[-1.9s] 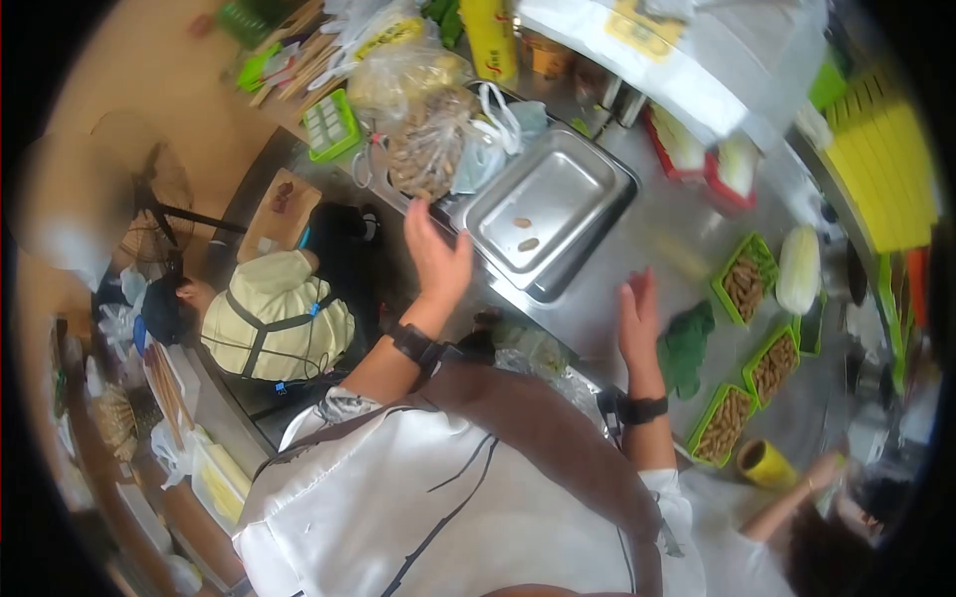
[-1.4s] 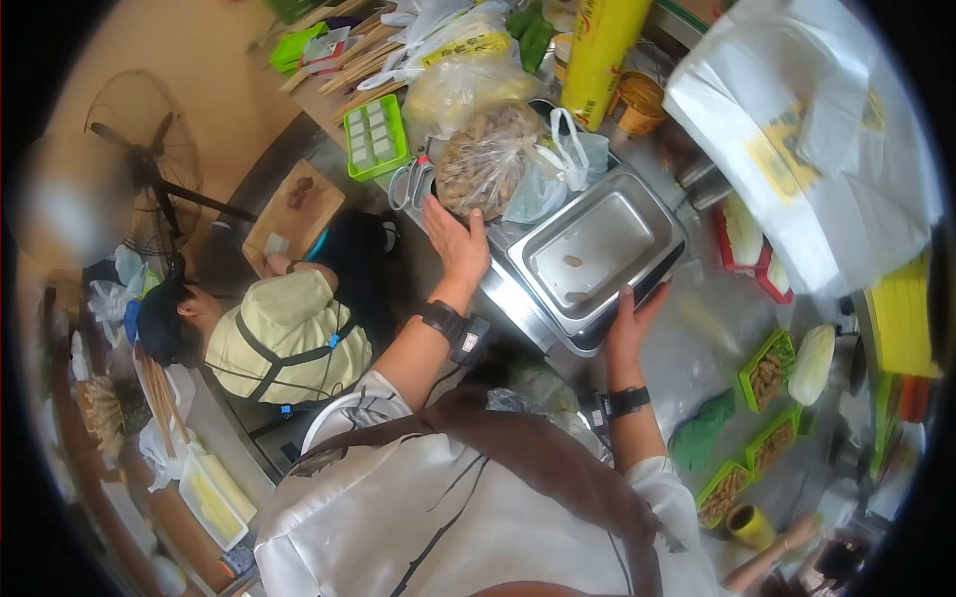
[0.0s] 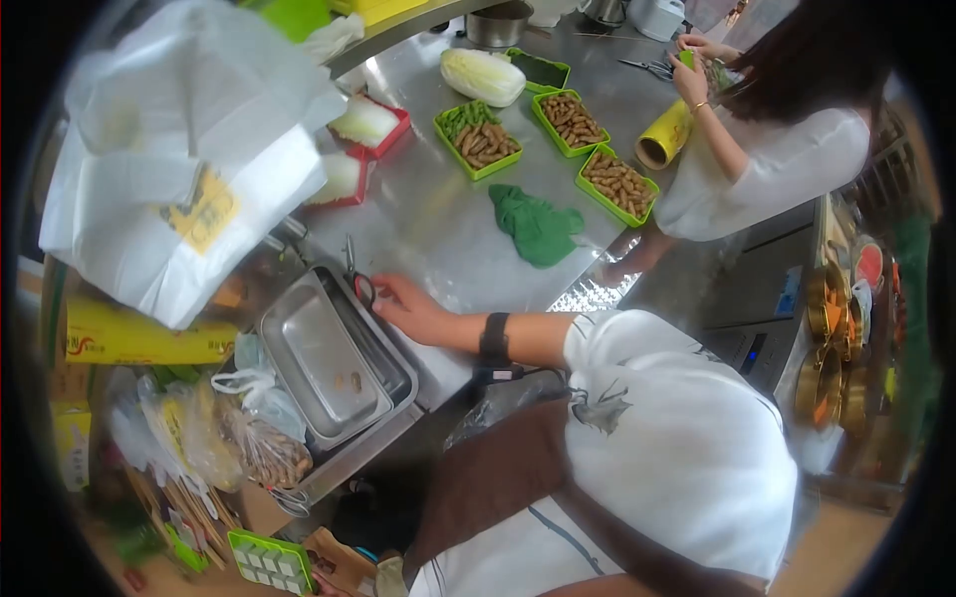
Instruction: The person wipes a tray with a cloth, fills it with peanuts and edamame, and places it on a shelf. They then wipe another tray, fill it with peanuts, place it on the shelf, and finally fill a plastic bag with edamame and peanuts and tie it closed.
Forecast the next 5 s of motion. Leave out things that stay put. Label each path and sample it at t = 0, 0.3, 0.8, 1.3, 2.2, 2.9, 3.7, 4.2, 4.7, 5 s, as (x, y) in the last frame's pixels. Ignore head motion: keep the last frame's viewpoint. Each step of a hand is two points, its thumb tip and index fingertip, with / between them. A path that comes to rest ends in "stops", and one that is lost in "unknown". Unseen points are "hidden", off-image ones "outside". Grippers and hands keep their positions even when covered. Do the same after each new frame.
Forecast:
green tray of pale cubes: (270, 564) (292, 491) (521, 143) (579, 91) (595, 67) (593, 58) stops
green cloth: (535, 225) (535, 225) (535, 225) (535, 225) (529, 217) (529, 218) (440, 276) stops
left hand: (302, 562)/(305, 563) (326, 542)/(324, 530) (496, 180)/(495, 176) (559, 96)/(563, 101) (561, 233)/(546, 204) (557, 235)/(545, 209) (470, 283)/(447, 263) (467, 287)/(447, 265) (469, 284)/(448, 269) (471, 285)/(450, 273)
right hand: (375, 309)/(373, 282) (415, 327)/(390, 309) (565, 128)/(543, 132) (601, 96)/(595, 106) (597, 88)/(602, 78) (607, 61)/(606, 64) (534, 239)/(522, 206) (531, 241)/(522, 209) stops

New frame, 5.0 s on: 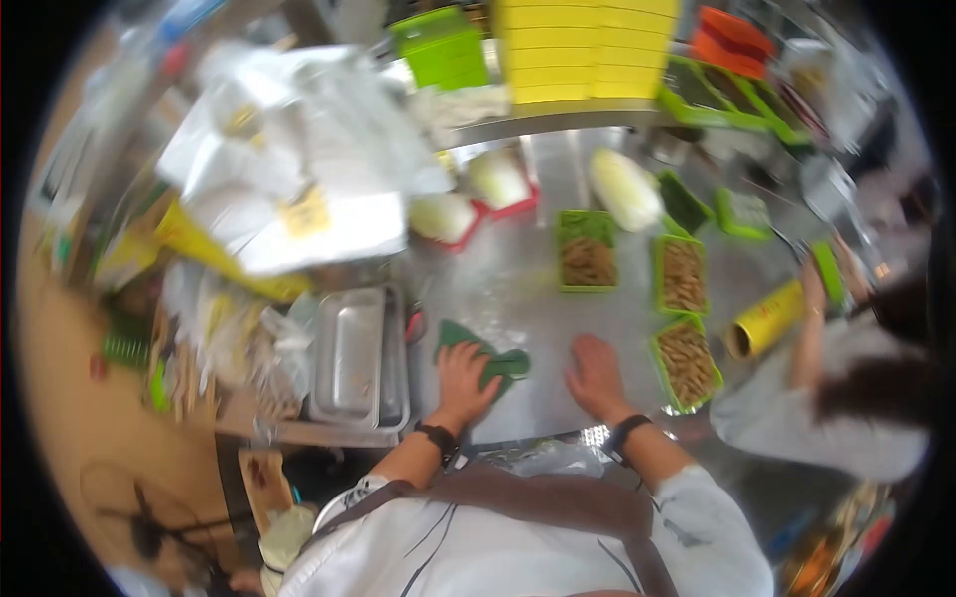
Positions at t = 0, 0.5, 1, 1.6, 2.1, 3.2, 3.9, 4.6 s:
green cloth: (480, 358) (459, 374) (455, 361) (454, 361) (444, 363) (445, 362) (448, 382) (448, 382)
left hand: (499, 381)/(488, 362) (481, 399)/(466, 385) (472, 381)/(456, 371) (470, 375)/(453, 371) (460, 372)/(446, 366) (463, 372)/(447, 364) (464, 408)/(442, 385) (460, 414)/(436, 389)

